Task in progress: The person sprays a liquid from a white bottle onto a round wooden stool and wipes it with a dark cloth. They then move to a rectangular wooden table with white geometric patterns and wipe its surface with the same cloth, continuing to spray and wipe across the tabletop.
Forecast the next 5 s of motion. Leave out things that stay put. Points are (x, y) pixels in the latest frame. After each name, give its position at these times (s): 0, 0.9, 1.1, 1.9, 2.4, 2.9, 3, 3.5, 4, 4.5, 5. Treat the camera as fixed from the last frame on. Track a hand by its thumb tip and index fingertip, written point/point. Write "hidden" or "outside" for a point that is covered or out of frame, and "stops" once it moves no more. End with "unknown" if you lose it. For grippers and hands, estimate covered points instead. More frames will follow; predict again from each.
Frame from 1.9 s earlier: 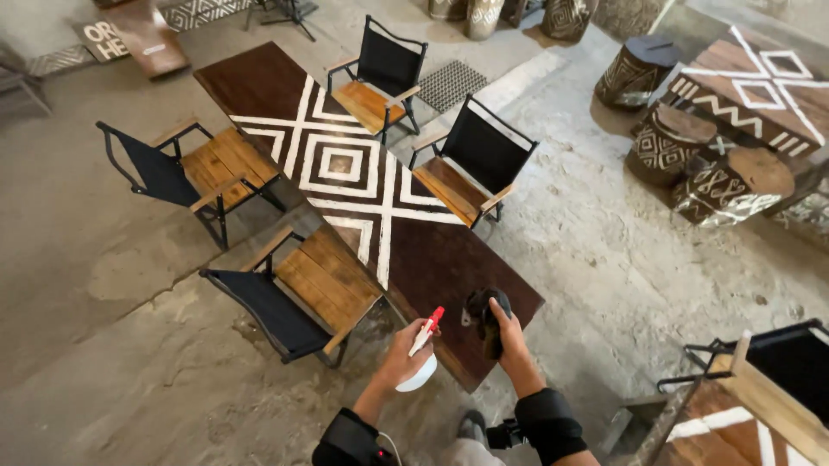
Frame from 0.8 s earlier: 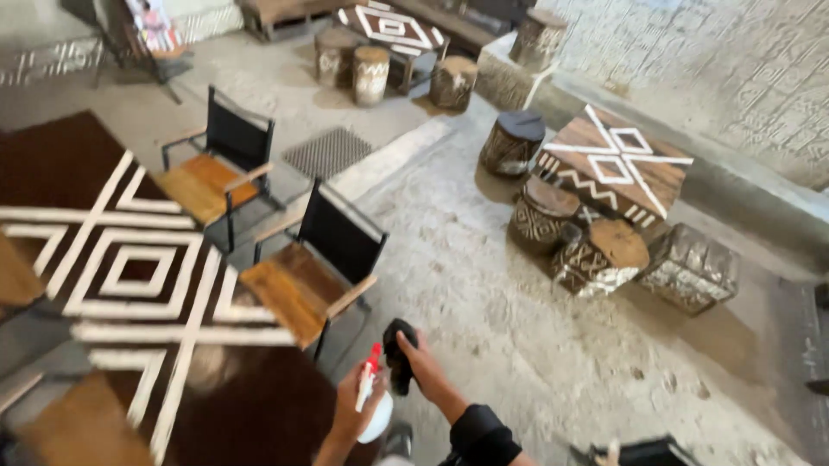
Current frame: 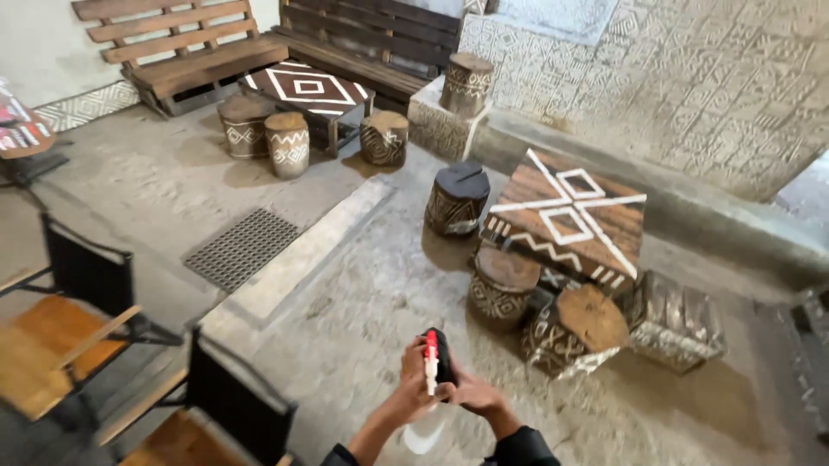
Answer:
white spray bottle with red nozzle: (427, 392) (400, 159) (406, 136) (408, 91) (423, 71) (445, 58) (451, 53) (460, 46) (472, 42) (482, 50) (493, 50)
dark cloth: (442, 356) (394, 140) (399, 125) (402, 86) (397, 60) (414, 65) (420, 66) (440, 50) (454, 48) (464, 55) (470, 46)
left hand: (454, 389)/(432, 343) (392, 156)/(395, 129) (396, 137)/(390, 115) (402, 93)/(400, 91) (389, 56)/(394, 54) (410, 56)/(418, 60) (415, 57)/(421, 61) (441, 48)/(437, 47) (455, 45)/(454, 46) (465, 54)/(462, 52) (471, 51)/(468, 42)
right hand: (439, 392)/(433, 344) (395, 154)/(400, 144) (403, 131)/(405, 118) (409, 88)/(410, 76) (427, 68)/(429, 62) (448, 54)/(449, 51) (453, 49)/(453, 47) (462, 44)/(464, 41) (473, 40)/(475, 38) (482, 47)/(482, 47) (491, 48)/(489, 47)

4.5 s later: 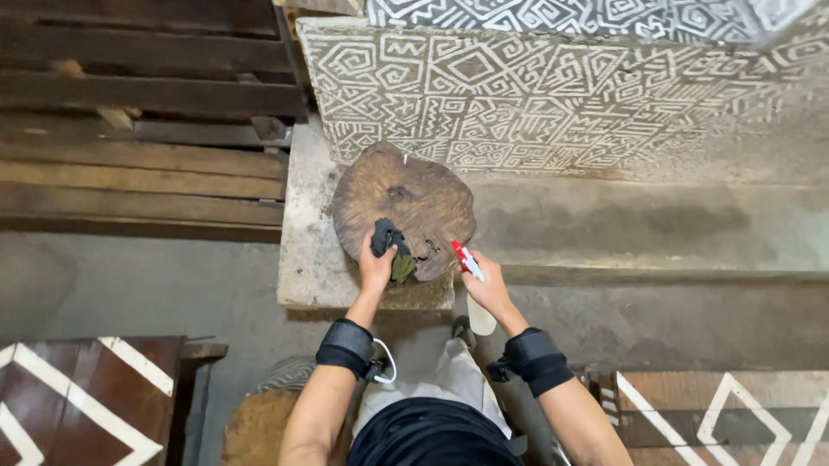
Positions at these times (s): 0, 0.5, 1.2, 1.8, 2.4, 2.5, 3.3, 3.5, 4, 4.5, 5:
white spray bottle with red nozzle: (477, 290) (498, 243) (475, 209) (461, 206) (448, 189) (443, 185) (437, 181) (437, 179) (435, 184) (434, 186) (447, 214)
dark cloth: (392, 249) (402, 218) (408, 182) (394, 195) (407, 187) (402, 192) (384, 189) (372, 198) (366, 191) (350, 212) (339, 198)
left hand: (396, 245)/(377, 229) (412, 236)/(389, 208) (418, 197)/(413, 174) (378, 216)/(395, 191) (402, 203)/(413, 182) (393, 210)/(405, 186) (373, 203)/(386, 184) (363, 216)/(372, 197) (355, 208)/(368, 188) (338, 233)/(351, 210) (334, 213)/(342, 192)
right hand: (467, 272)/(462, 257) (489, 236)/(475, 220) (471, 206)/(460, 186) (456, 205)/(446, 185) (446, 190)/(437, 167) (441, 185)/(435, 162) (435, 182)/(430, 160) (433, 180)/(428, 159) (433, 183)/(428, 163) (431, 188)/(426, 167) (439, 211)/(432, 197)

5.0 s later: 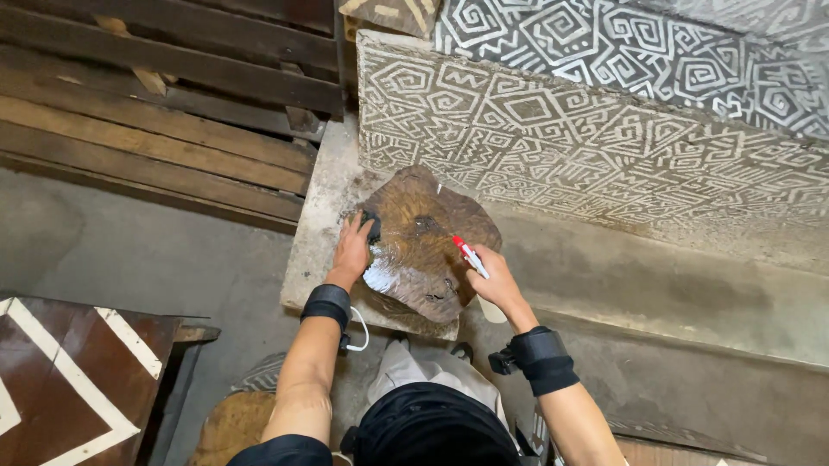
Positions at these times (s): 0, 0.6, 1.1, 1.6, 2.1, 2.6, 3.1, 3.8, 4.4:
white spray bottle with red nozzle: (481, 276) (490, 234) (487, 226) (488, 229) (496, 232) (523, 273) (550, 271) (570, 260) (578, 259)
dark cloth: (368, 227) (389, 195) (426, 174) (432, 213) (439, 189) (453, 199) (492, 220) (455, 237) (503, 258)
left hand: (360, 241)/(372, 221) (380, 207)/(389, 186) (414, 188)/(429, 170) (416, 223)/(437, 212) (425, 205)/(444, 188) (445, 209)/(458, 197) (481, 240)/(497, 220) (455, 255)/(455, 231) (500, 278)/(504, 255)
right hand: (473, 272)/(467, 254) (491, 235)/(489, 209) (486, 230)/(485, 205) (489, 232)/(489, 206) (495, 231)/(492, 206) (516, 265)/(511, 256) (541, 262)/(531, 246) (560, 256)/(543, 242) (568, 254)/(549, 239)

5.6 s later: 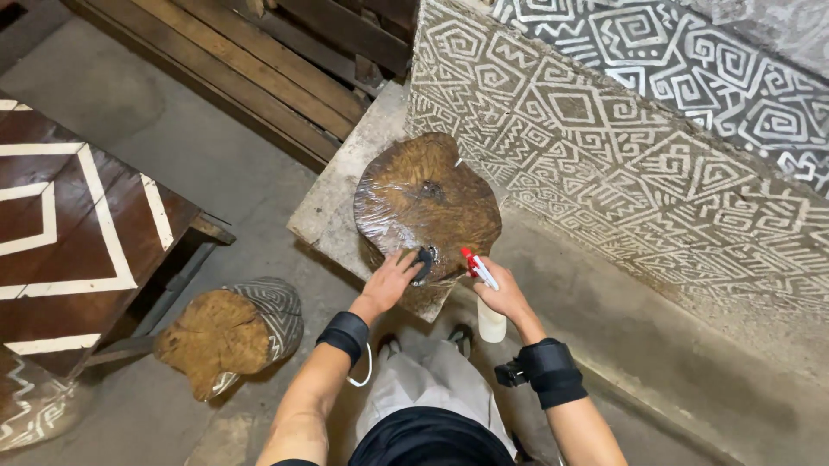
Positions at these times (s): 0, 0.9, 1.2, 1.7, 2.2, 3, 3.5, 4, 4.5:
white spray bottle with red nozzle: (487, 295) (465, 285) (467, 255) (467, 228) (452, 203) (445, 204) (444, 205) (447, 218) (449, 245)
dark cloth: (421, 263) (418, 245) (388, 235) (365, 201) (375, 164) (434, 134) (409, 141) (371, 183) (386, 241)
left hand: (404, 280)/(421, 264) (407, 267)/(420, 245) (376, 255)/(394, 235) (359, 220)/(369, 197) (365, 176)/(380, 162) (421, 146)/(441, 132) (396, 151)/(413, 139) (360, 203)/(374, 181) (383, 263)/(388, 238)
right hand: (479, 284)/(471, 262) (454, 281)/(447, 259) (457, 251)/(445, 233) (461, 224)/(448, 205) (452, 208)/(450, 180) (443, 211)/(447, 185) (442, 212)/(448, 186) (446, 221)/(447, 193) (449, 247)/(443, 222)

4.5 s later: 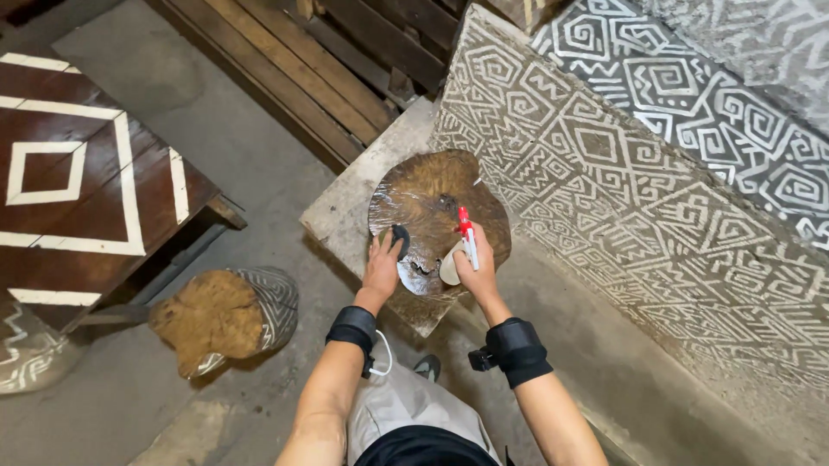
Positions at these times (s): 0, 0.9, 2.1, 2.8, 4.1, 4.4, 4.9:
white spray bottle with red nozzle: (461, 250) (454, 227) (462, 222) (480, 275) (506, 328) (504, 311) (526, 296)
dark cloth: (398, 241) (397, 185) (406, 176) (424, 238) (417, 260) (439, 271) (488, 264)
left hand: (391, 262)/(400, 239) (386, 198)/(400, 181) (389, 185)/(414, 178) (406, 251)/(428, 237) (403, 284)/(419, 260) (425, 290)/(443, 272) (470, 278)/(493, 267)
right hand: (461, 252)/(458, 227) (450, 229)/(450, 205) (462, 221)/(468, 196) (479, 274)/(477, 246) (504, 327)/(497, 302) (500, 308)/(496, 284) (524, 293)/(524, 266)

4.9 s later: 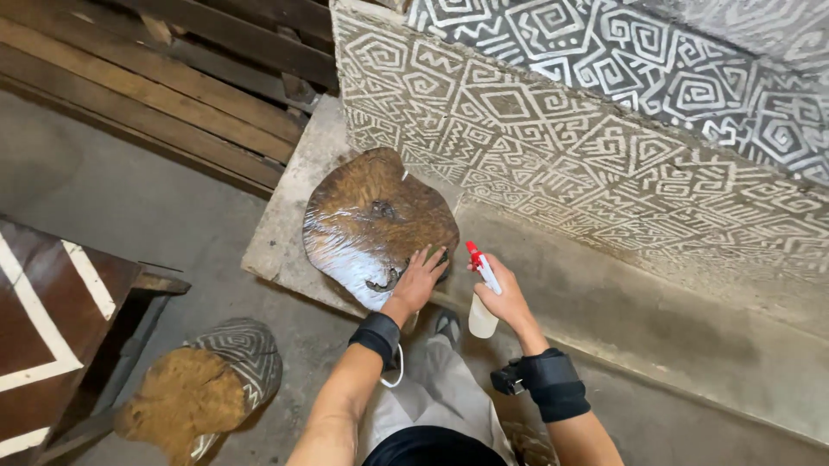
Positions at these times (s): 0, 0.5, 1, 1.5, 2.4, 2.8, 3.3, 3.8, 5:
white spray bottle with red nozzle: (484, 290) (518, 248) (512, 226) (487, 212) (432, 229) (411, 254) (452, 326) (492, 363) (476, 300)
dark cloth: (440, 261) (440, 195) (431, 205) (423, 199) (332, 175) (316, 210) (359, 274) (396, 302) (448, 217)
left hand: (428, 281)/(446, 263) (433, 210)/(447, 192) (424, 222)/(430, 203) (421, 217)/(431, 199) (325, 192)/(332, 169) (311, 227)/(315, 203) (355, 292)/(360, 269) (387, 324)/(398, 300) (433, 230)/(454, 213)
right hand: (481, 288)/(473, 260) (514, 246)/(502, 225) (507, 225)/(491, 207) (483, 214)/(465, 192) (429, 229)/(421, 204) (407, 255)/(395, 231) (447, 325)/(434, 301) (483, 355)/(474, 331) (476, 295)/(470, 270)

